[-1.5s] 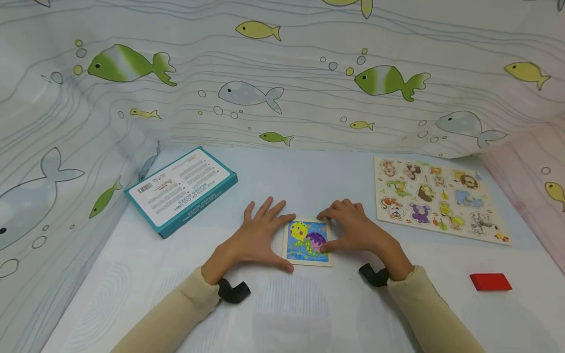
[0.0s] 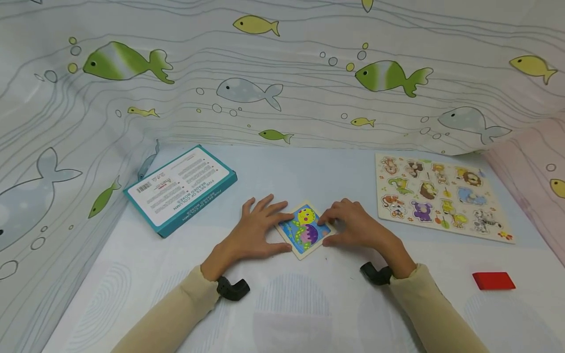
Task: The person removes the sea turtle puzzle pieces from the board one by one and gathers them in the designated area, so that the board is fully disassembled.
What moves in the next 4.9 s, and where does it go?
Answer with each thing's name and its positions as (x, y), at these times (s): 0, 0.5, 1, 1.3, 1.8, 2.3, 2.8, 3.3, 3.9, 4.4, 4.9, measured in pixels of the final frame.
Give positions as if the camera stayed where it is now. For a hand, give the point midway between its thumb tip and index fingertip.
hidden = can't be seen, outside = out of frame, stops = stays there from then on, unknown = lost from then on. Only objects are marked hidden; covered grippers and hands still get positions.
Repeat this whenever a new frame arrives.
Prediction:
yellow and blue corner puzzle piece: (305, 213) (305, 214) (306, 213) (306, 213) (306, 214) (306, 213) (307, 212) (307, 213) (306, 211) (306, 207) (308, 196)
right hand: (316, 237) (311, 222) (305, 215) (305, 215) (304, 215) (304, 215) (305, 214) (303, 213) (300, 212) (302, 209) (304, 195)

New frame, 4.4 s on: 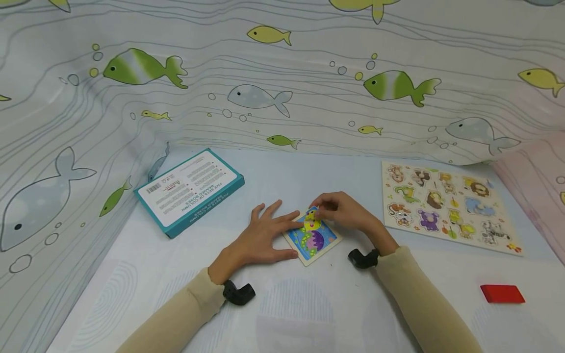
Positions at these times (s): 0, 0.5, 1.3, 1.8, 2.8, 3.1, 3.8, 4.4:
yellow and blue corner puzzle piece: (313, 212) (314, 201) (310, 194) (311, 192) (300, 178) stops
right hand: (308, 213) (311, 200) (308, 191) (305, 195) (294, 178) (293, 175) (297, 176) (317, 209)

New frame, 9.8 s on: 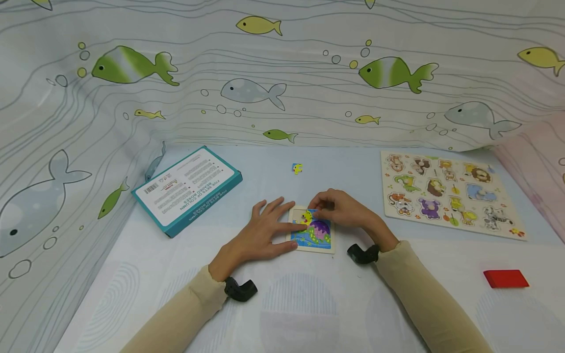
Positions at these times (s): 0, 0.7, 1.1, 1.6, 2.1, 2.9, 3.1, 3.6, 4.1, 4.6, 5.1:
yellow and blue edge puzzle piece: (310, 215) (310, 214) (310, 212) (310, 207) (312, 200) (317, 180) (317, 176) (315, 173) (315, 172) stops
right hand: (307, 214) (307, 214) (307, 211) (308, 205) (311, 198) (316, 177) (316, 173) stops

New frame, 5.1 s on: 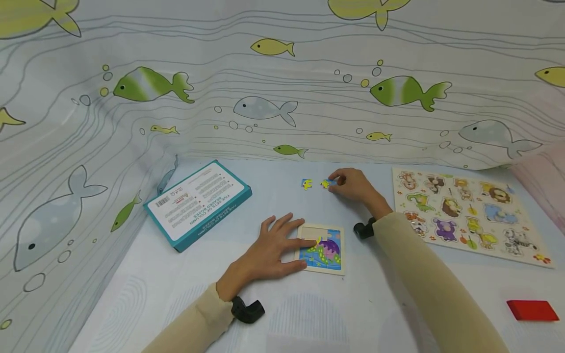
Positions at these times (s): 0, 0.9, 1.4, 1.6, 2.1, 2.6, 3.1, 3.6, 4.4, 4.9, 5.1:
right hand: (325, 184) (328, 183) (331, 202) (331, 212) (327, 231) (327, 239) (327, 240) (328, 240) (326, 236) stops

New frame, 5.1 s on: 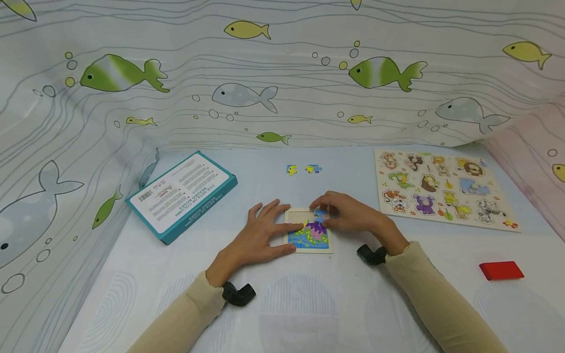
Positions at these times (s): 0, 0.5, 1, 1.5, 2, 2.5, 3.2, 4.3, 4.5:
blue and purple corner puzzle piece: (320, 218) (320, 217) (321, 216) (322, 214) (329, 205) (332, 197) (338, 178) (333, 171) (333, 170)
right hand: (312, 218) (312, 219) (315, 219) (317, 214) (324, 207) (328, 198) (334, 179) (329, 169) (330, 169)

